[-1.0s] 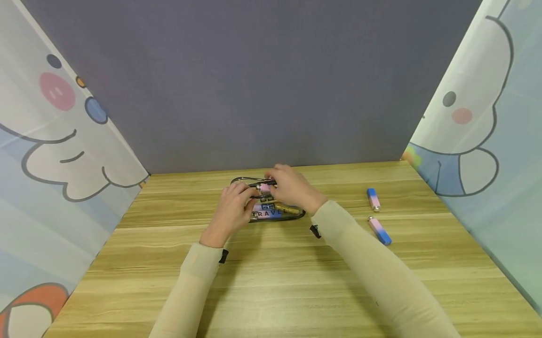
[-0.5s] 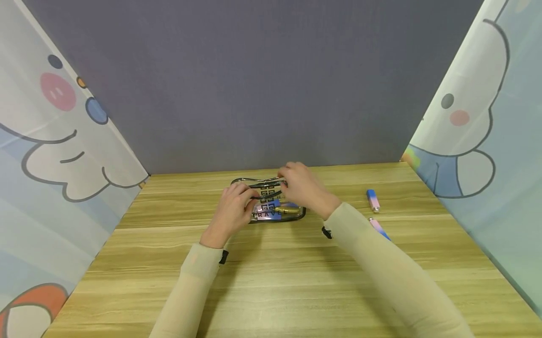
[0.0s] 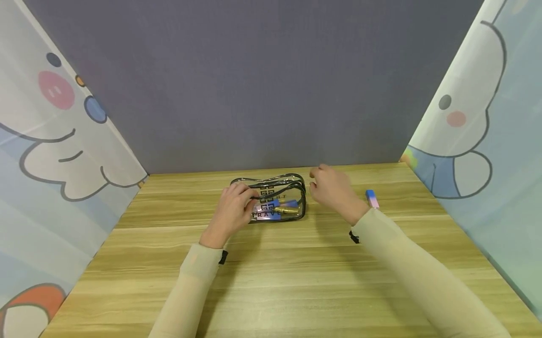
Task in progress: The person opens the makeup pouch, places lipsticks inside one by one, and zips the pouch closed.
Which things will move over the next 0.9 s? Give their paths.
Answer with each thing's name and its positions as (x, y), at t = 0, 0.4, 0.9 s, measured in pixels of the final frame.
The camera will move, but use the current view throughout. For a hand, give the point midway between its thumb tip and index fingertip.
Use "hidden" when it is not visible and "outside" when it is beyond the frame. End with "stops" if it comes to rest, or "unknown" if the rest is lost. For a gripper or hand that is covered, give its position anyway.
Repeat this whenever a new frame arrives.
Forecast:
right hand: (313, 182) (337, 184) (361, 188)

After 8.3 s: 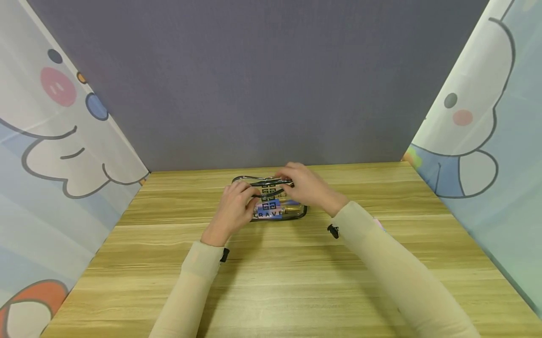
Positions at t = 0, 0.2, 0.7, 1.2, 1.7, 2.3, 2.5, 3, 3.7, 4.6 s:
pink and blue lipstick: (379, 227) (379, 227) (379, 227) (379, 227) (379, 227) (379, 227) (382, 232) (375, 224) (372, 222) (362, 215)
right hand: (277, 184) (286, 185) (309, 193) (337, 201) (360, 209) (377, 219) (380, 223) (376, 227) (370, 225) (361, 218)

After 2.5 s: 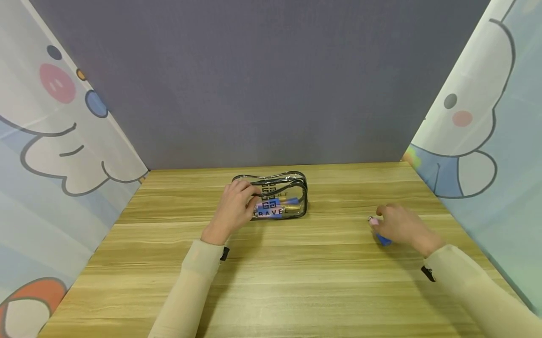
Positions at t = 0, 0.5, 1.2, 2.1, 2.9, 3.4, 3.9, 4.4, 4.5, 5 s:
pink and blue lipstick: (380, 231) (374, 223) (371, 221) (361, 214) (342, 202) (333, 198) (325, 190) (318, 184) (317, 182) (309, 176)
right hand: (378, 223) (375, 226) (369, 224) (360, 217) (341, 205) (332, 200) (322, 192) (311, 184) (310, 182) (301, 175)

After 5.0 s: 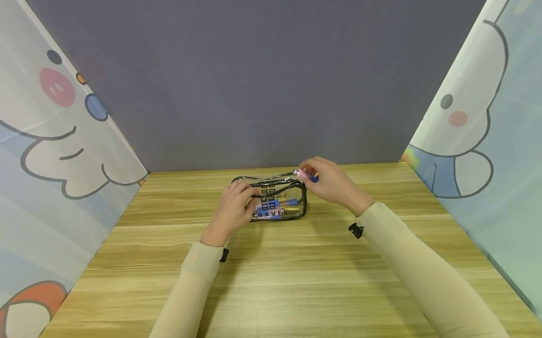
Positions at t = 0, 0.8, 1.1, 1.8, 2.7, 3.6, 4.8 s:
pink and blue lipstick: (307, 177) (288, 168) (281, 169) (276, 178) (288, 204) stops
right hand: (299, 176) (281, 168) (275, 169) (268, 178) (271, 184) (298, 182) (307, 200)

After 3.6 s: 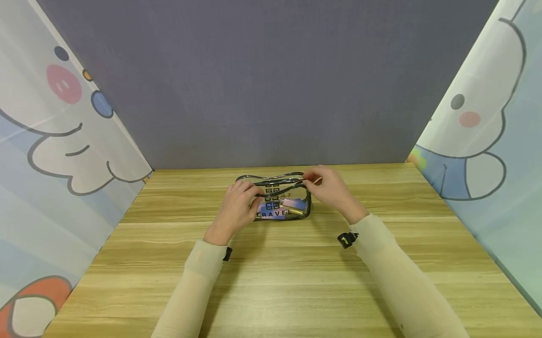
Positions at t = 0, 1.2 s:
right hand: (303, 181) (312, 200)

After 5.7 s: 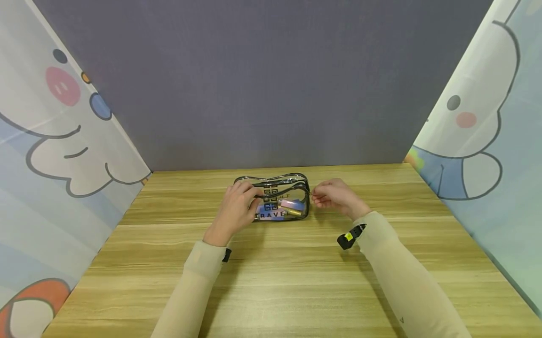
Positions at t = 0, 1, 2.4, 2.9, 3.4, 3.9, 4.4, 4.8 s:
left hand: (260, 200) (261, 200) (289, 193) stops
right hand: (313, 196) (313, 192) (314, 193) (313, 192) (313, 188) (311, 184) (304, 181) (305, 179)

